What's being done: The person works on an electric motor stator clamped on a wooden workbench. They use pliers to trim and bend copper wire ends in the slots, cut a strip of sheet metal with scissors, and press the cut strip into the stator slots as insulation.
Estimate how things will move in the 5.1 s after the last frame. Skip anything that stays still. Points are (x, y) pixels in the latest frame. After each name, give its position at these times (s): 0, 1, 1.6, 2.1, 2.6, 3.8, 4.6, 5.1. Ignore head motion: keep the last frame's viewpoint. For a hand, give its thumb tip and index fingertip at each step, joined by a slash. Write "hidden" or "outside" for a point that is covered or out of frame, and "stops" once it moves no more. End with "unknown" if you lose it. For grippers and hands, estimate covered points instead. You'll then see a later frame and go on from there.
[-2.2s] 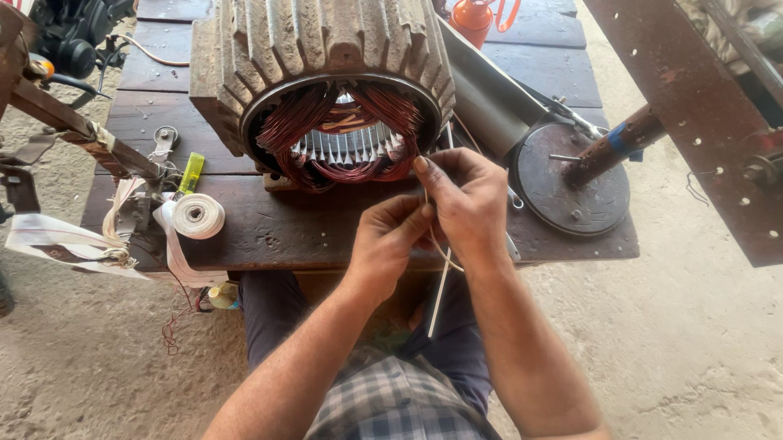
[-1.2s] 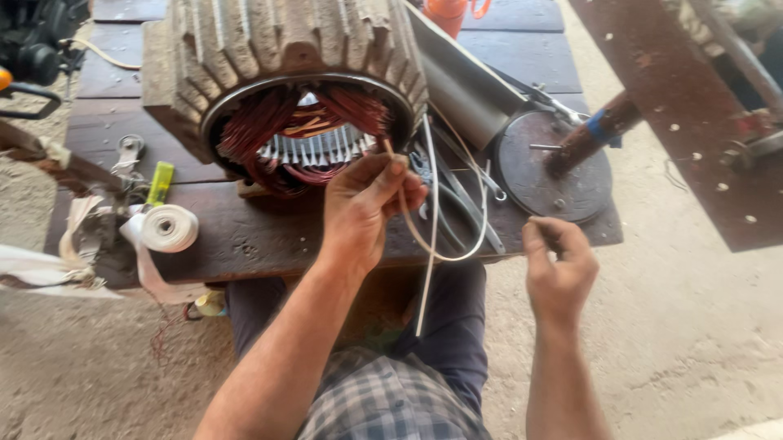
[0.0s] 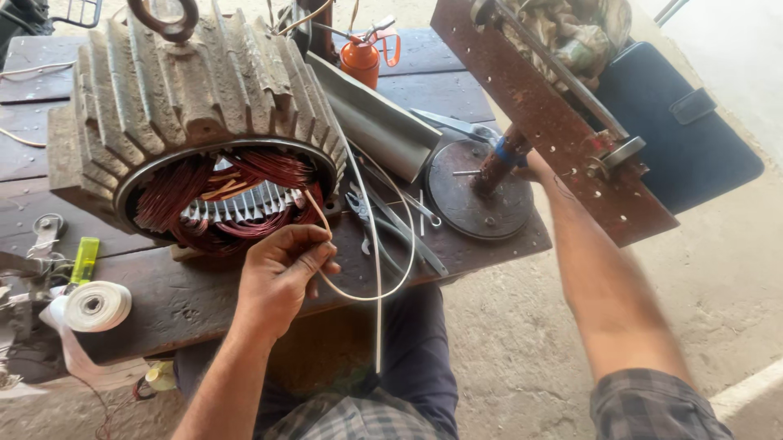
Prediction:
large metal scissors: (471, 128) (387, 325) (388, 323) (485, 256) (443, 198) stops
long thin cream wire: (404, 276) (399, 256) (398, 256) (405, 265) (404, 259) (422, 198) (453, 235) (453, 235)
sleeved copper wire end: (317, 210) (329, 210) (334, 209) (332, 211) (332, 211) (332, 211) (332, 211) (331, 204)
left hand: (326, 248)/(328, 237) (327, 247)/(327, 235) (318, 244)/(317, 234) (305, 255)/(317, 249) (306, 255)/(316, 246) (363, 305)/(343, 279) (328, 244)/(336, 238) (336, 220)/(343, 213)
right hand: (521, 102)/(553, 91) (402, 382)/(407, 368) (390, 364)/(407, 362) (478, 293)/(493, 303) (391, 297)/(398, 269) (429, 227)/(425, 225) (392, 247)/(393, 235) (358, 260)/(366, 250)

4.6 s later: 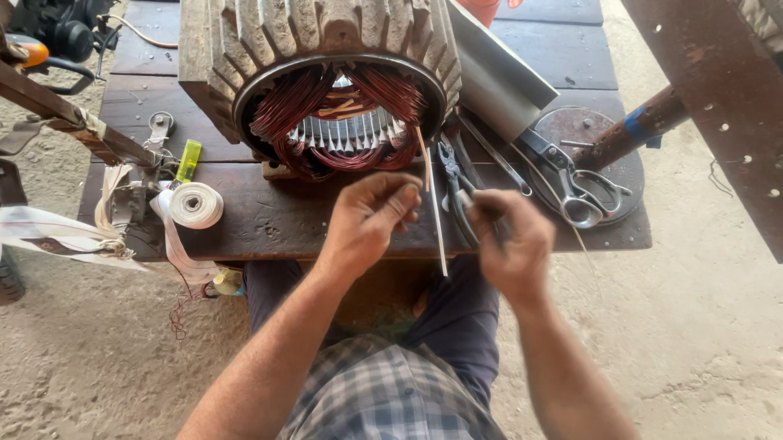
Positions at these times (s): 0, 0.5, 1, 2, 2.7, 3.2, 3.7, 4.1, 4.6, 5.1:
sleeved copper wire end: (425, 156) (425, 150) (424, 149) (424, 142) (423, 144) (422, 136) (420, 127) (418, 126) (418, 113) hidden
left hand: (414, 191)/(421, 186) (430, 167)/(437, 162) (428, 166)/(435, 162) (416, 188)/(426, 184) (422, 214)/(414, 188) (422, 200)/(416, 175) (415, 163)/(405, 144) (420, 151)/(411, 128) (410, 154)/(411, 124) (405, 143)/(416, 106)
right hand: (478, 208)/(482, 196) (441, 214)/(451, 205) (437, 212)/(448, 202) (430, 152)/(447, 147) (439, 183)/(423, 160) (428, 171)/(426, 149) (427, 148)/(446, 136) (427, 162)/(432, 140) (423, 143)/(434, 104) (422, 127)/(430, 112)

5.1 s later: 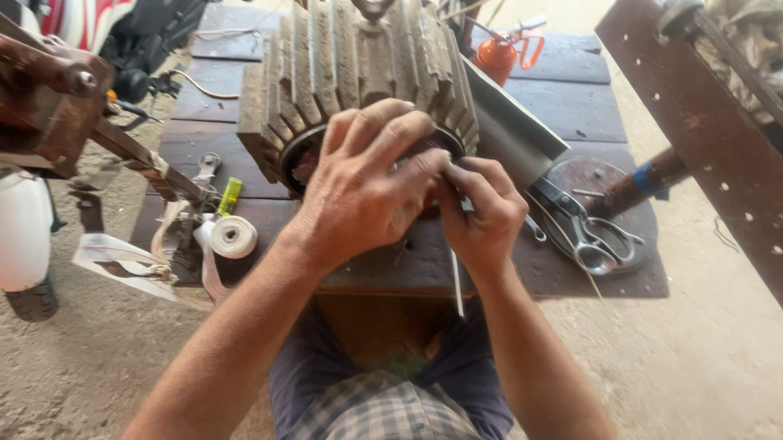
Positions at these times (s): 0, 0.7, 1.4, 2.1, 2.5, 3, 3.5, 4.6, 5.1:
large metal scissors: (571, 211) (571, 211) (571, 211) (571, 211) (571, 211) (571, 211) (571, 211) (576, 243) (603, 315)
curled grey insulation sheet: (514, 132) (514, 132) (514, 132) (514, 132) (514, 132) (514, 132) (509, 137) (522, 131) (515, 164)
left hand: (427, 189)/(438, 158) (437, 172)/(444, 148) (430, 164)/(430, 150) (430, 157)/(429, 144) (377, 214)/(374, 199) (430, 320)/(430, 308) (469, 278)/(468, 250) (532, 185)/(505, 159) (510, 218)/(487, 182)
right hand: (442, 174)/(450, 162) (440, 173)/(456, 153) (443, 187)/(463, 164) (437, 184)/(450, 156) (459, 269)/(477, 239) (564, 145)/(588, 115) (551, 201)/(547, 188) (586, 273)/(592, 259) (621, 370)/(610, 365)

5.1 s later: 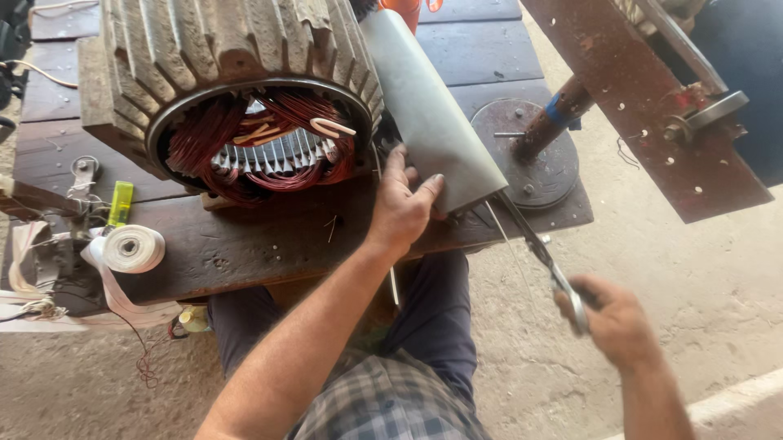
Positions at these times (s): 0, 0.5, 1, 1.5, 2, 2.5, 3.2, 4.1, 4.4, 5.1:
large metal scissors: (541, 251) (501, 307) (482, 263) (483, 268) (473, 271) (472, 277) (466, 265) (471, 248) (478, 238) (479, 234)
curled grey insulation sheet: (431, 116) (441, 108) (439, 115) (426, 120) (428, 130) (429, 133) (436, 142) (439, 157) (449, 164) (447, 176)
left hand: (438, 174)/(411, 139) (436, 168)/(411, 123) (437, 184)/(413, 134) (441, 188)/(409, 146) (433, 193)/(408, 151) (431, 198)/(407, 151) (438, 195)/(409, 156) (434, 175)/(407, 136) (446, 156)/(418, 118) (441, 132)/(414, 104)
right hand: (562, 298)/(553, 295) (539, 366)/(499, 363) (503, 320)/(485, 322) (500, 325)/(485, 322) (493, 331)/(475, 328) (486, 331)/(476, 341) (479, 322)/(465, 332) (484, 296)/(468, 318) (508, 270)/(474, 296) (497, 280)/(471, 305)

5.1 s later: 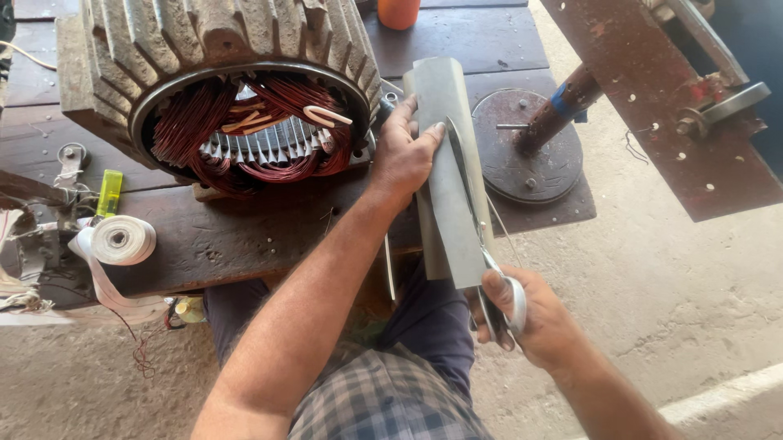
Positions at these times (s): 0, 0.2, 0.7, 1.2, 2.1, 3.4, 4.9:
large metal scissors: (480, 230) (487, 213) (477, 206) (467, 179) (460, 143) (464, 295) (374, 317)
curled grey insulation sheet: (448, 169) (456, 178) (452, 181) (450, 179) (449, 114) (455, 165) (455, 165)
narrow grey insulation strip: hidden hidden hidden hidden (446, 179) (356, 277) (176, 209)
left hand: (441, 123)/(414, 93) (446, 138)/(420, 103) (444, 137)/(424, 104) (445, 134)/(429, 100) (438, 121)/(425, 93) (376, 367)/(378, 332) (275, 280)/(205, 229)
right hand: (497, 276)/(470, 301) (514, 244)/(479, 285) (496, 241)/(467, 276) (483, 202)/(449, 226) (488, 161)/(450, 185) (441, 368)/(447, 344) (387, 391)/(397, 360)

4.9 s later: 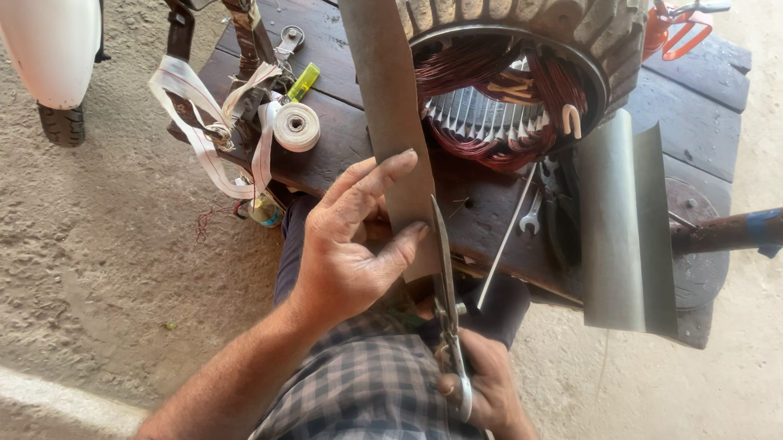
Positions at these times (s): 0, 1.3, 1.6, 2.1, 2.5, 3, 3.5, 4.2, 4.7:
large metal scissors: (449, 312) (462, 298) (460, 299) (452, 305) (466, 296) (468, 299) (480, 299) (575, 247) (592, 212)
narrow grey insulation strip: (394, 128) (431, 160) (433, 161) (417, 180) (436, 239) (443, 260) (433, 259) (400, 210) (443, 243)
left hand: (423, 233)/(410, 158) (446, 303)/(446, 239) (444, 303)/(447, 242) (427, 213)/(430, 158) (442, 263)/(449, 216) (452, 279)/(457, 230) (442, 277)/(446, 228) (393, 247)/(371, 170) (408, 249)/(423, 227)
right hand: (438, 382)/(443, 360) (441, 371)/(435, 331) (436, 363)/(434, 340) (422, 357)/(425, 334) (428, 356)/(433, 316) (428, 348)/(430, 326) (448, 353)/(445, 341) (553, 271)/(572, 278) (485, 268)/(499, 237)

